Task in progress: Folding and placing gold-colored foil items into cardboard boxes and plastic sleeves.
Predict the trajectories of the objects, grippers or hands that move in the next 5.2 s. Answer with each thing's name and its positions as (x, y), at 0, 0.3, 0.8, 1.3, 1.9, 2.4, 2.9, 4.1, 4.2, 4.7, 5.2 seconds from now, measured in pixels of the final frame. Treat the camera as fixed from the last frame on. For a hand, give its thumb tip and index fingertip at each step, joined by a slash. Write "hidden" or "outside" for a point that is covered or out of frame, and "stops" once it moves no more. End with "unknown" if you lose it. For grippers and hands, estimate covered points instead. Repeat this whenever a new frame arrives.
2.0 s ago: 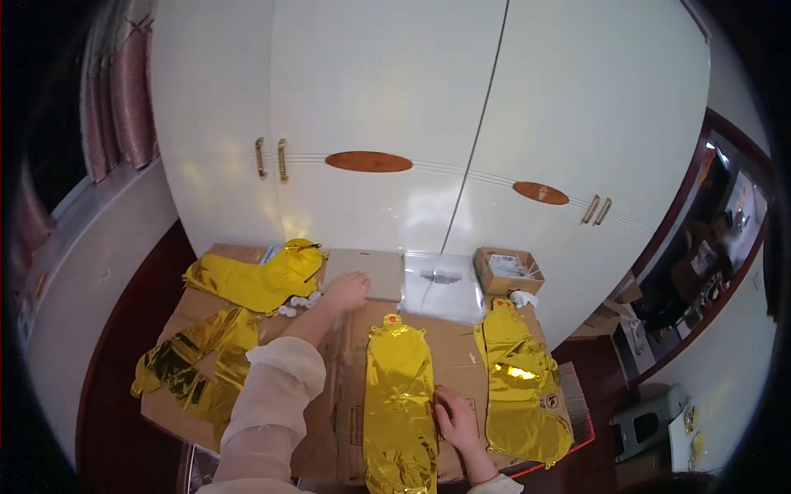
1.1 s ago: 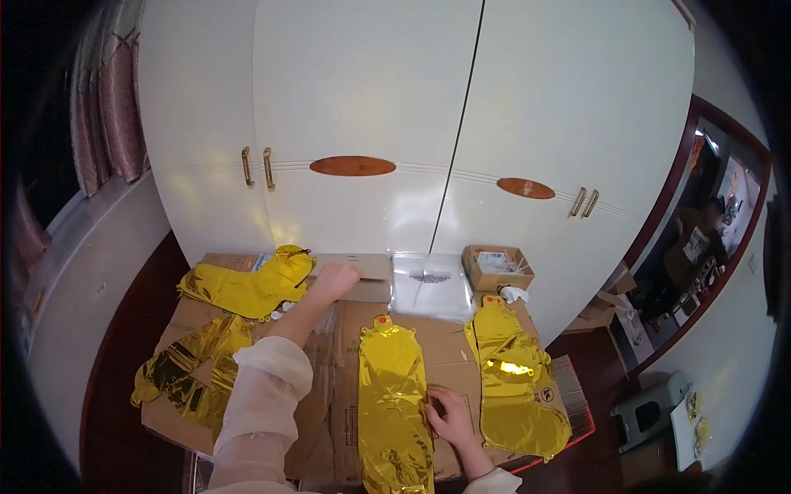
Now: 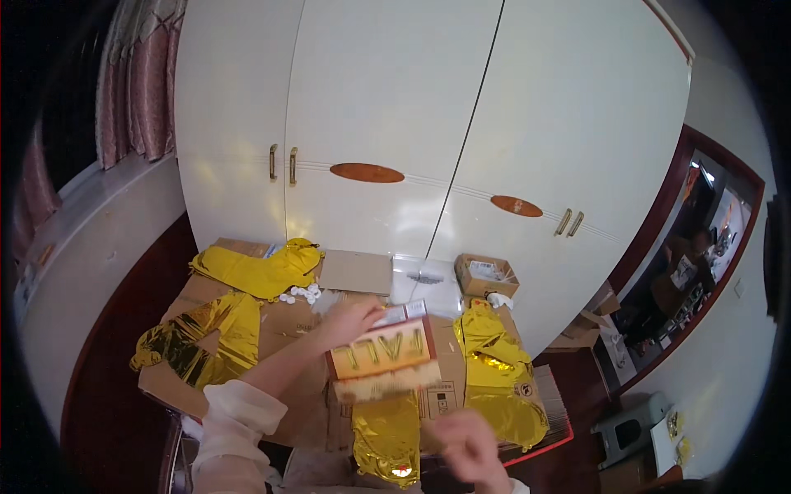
printed FALL backing card: (382, 352) (373, 346) (382, 377) (380, 378) (380, 372) stops
gold foil letter balloon: (386, 414) (386, 414) (386, 414) (386, 414) (386, 414) (386, 414) (386, 414) (385, 363) stops
left hand: (383, 314)/(380, 309) (381, 363)/(381, 361) (389, 413)/(387, 410) (372, 404)/(384, 387) (372, 397)/(384, 380) (372, 395)/(385, 379) (372, 395)/(384, 379) (355, 385)/(369, 375) (355, 384)/(365, 376) (362, 395)/(365, 384) (392, 436)/(394, 404)
right hand: (443, 448)/(444, 423) outside outside (412, 395)/(406, 379) (407, 392)/(407, 373) (407, 390)/(407, 372) (409, 391)/(408, 371) (400, 359)/(403, 353) (398, 359)/(403, 353) (398, 362)/(407, 349) (397, 360)/(407, 347)

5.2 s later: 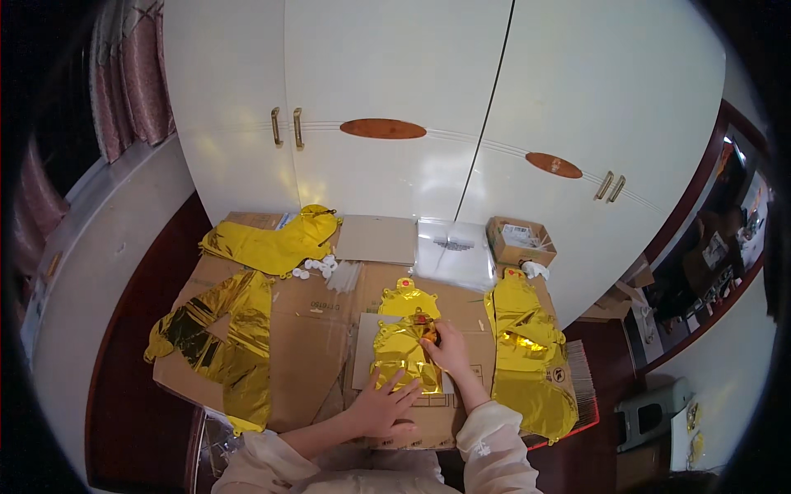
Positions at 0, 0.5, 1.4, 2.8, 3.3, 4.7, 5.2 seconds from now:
printed FALL backing card: (403, 353) (403, 353) (403, 356) (510, 303) (479, 347) stops
gold foil letter balloon: (405, 345) (406, 341) (406, 346) (400, 360) stops
left hand: (412, 426)/(417, 391) (414, 430)/(421, 392) (415, 431)/(420, 396) (414, 445)/(420, 406) stops
right hand: (422, 340)/(433, 326) (427, 385)/(440, 330) (429, 322)/(439, 319) (560, 311)/(558, 303) (447, 377)/(444, 358) (372, 338)/(377, 336) (369, 337)/(375, 335)

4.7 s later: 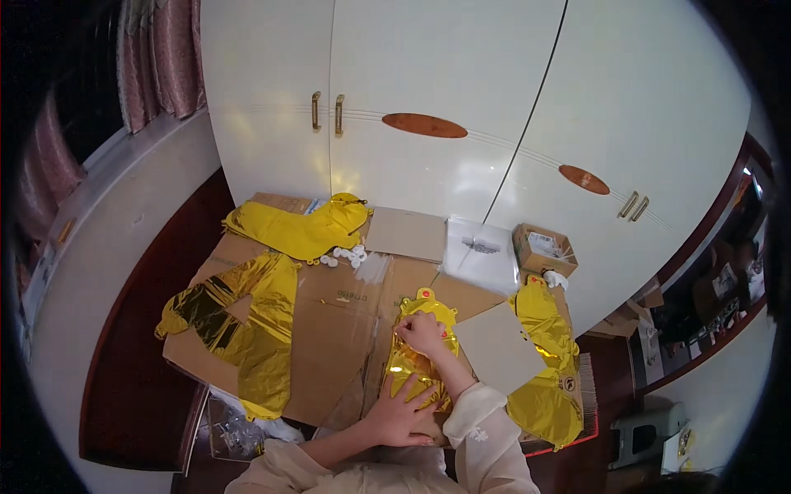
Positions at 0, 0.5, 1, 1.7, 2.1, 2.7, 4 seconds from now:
printed FALL backing card: (499, 350) (499, 350) (499, 350) (499, 350) (497, 351) (517, 337) (415, 405)
gold foil letter balloon: (420, 354) (421, 354) (422, 354) (420, 356) (424, 353) (421, 352) (426, 334)
left hand: (430, 441)/(437, 404) (432, 441)/(434, 405) (432, 440)/(441, 402) (430, 442)/(434, 405) (430, 440)/(441, 401) (428, 436)/(434, 396) (403, 435)/(415, 418)
right hand: (395, 332)/(399, 330) (391, 331)/(397, 329) (388, 363)/(402, 327) (394, 321)/(416, 302) (487, 340)/(513, 310) (533, 327)/(541, 318) (470, 399)/(475, 385)

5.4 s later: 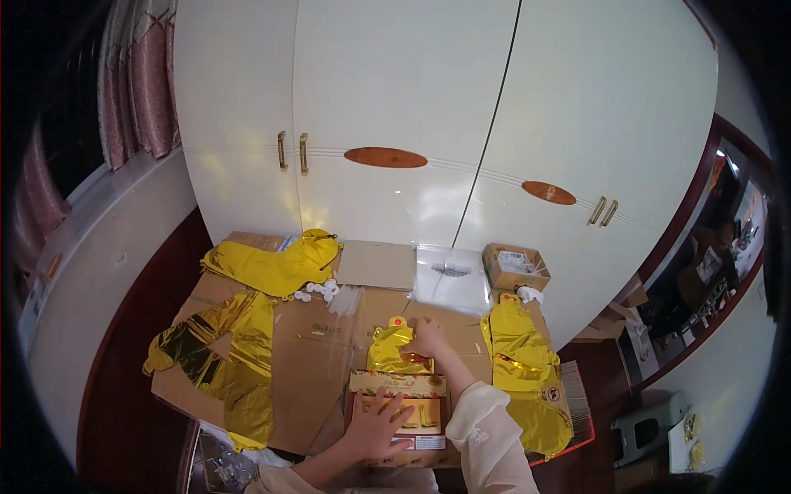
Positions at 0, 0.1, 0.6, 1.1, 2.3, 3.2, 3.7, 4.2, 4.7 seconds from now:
printed FALL backing card: (397, 411) (395, 411) (397, 412) (396, 413) (396, 413) (396, 413) (396, 413) (396, 411) (452, 456)
gold foil letter balloon: (399, 351) (398, 348) (401, 352) (397, 393) (402, 399) (396, 401) stops
left hand: (409, 443)/(411, 409) (409, 443)/(411, 409) (410, 444)/(411, 409) (407, 444)/(407, 411) (400, 399)/(399, 373) (379, 393)/(376, 364) (409, 396)/(424, 376) (411, 397)/(429, 382) (412, 398)/(429, 383)
right hand: (401, 350)/(416, 323) (398, 346)/(412, 322) (413, 347)/(411, 340) (417, 406)/(410, 400) (410, 415)/(407, 406) (409, 399)/(423, 372) (409, 429)/(419, 399) (417, 445)/(405, 429) (482, 473)/(472, 464)

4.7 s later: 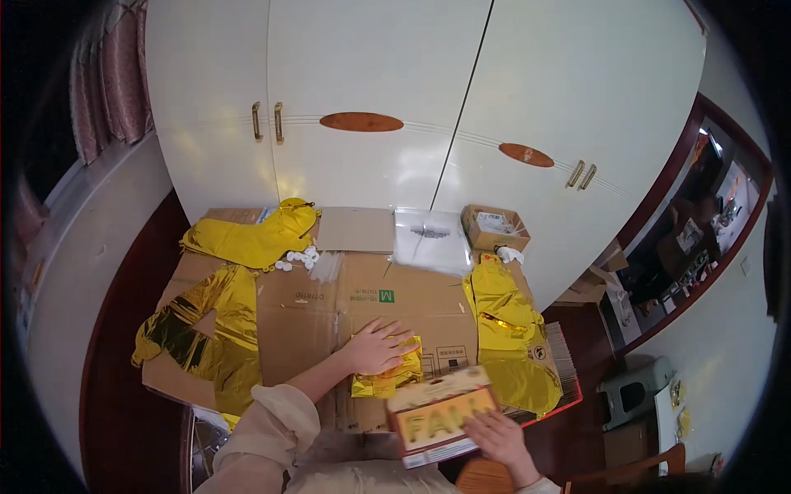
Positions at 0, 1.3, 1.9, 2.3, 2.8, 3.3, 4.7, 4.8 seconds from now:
printed FALL backing card: (445, 417) (482, 370) stops
gold foil letter balloon: (387, 369) (388, 371) (384, 373) (383, 372) (383, 371) (384, 369) (393, 413) (394, 412)
left hand: (400, 361)/(416, 345) (402, 366)/(411, 335) (399, 355)/(409, 335) (402, 351)/(410, 333) (405, 341)/(411, 329) (398, 356)/(411, 336) (375, 432)/(391, 396) (372, 437)/(387, 402)
right hand: (476, 434)/(466, 425) (419, 355)/(419, 342) (391, 387)/(395, 365) (389, 380)/(391, 366) (391, 362)/(391, 353) (394, 384)/(392, 377) (415, 440)/(402, 424) (423, 427)/(409, 414)

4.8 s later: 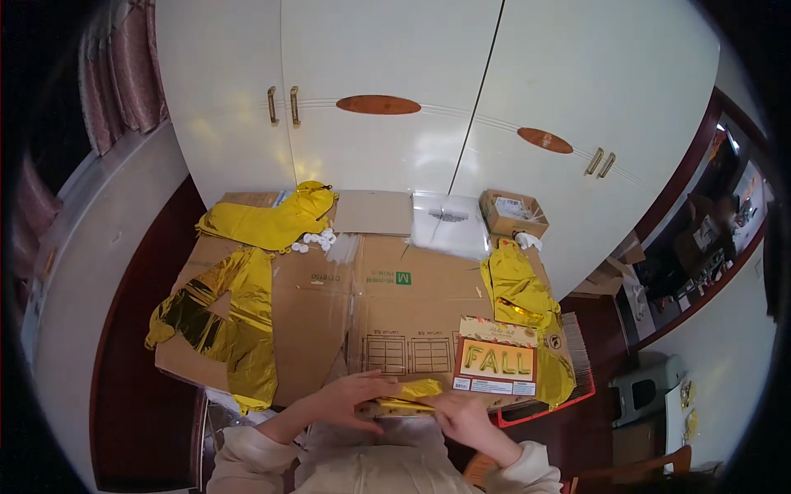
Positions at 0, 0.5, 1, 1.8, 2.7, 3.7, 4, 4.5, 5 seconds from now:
printed FALL backing card: (496, 357) (496, 357) (493, 361) (390, 373) (407, 390) (412, 369) stops
gold foil letter balloon: (407, 396) (424, 377) (560, 354) (446, 343) (392, 354) (390, 372) (393, 370) (397, 372) (400, 372)
left hand: (383, 421)/(400, 386) (396, 364)/(407, 352) (460, 408)/(466, 380) (364, 413)/(366, 404) (378, 387)/(377, 371) (370, 359)/(378, 361) (380, 359)/(386, 355) (373, 368)/(369, 344) (412, 391)/(402, 347)
right hand: (435, 412)/(422, 398) (453, 384)/(449, 373) (572, 367)/(573, 356) (468, 354)/(467, 341) (404, 379)/(405, 364) (440, 378)/(436, 358) (408, 376)/(412, 345) unknown

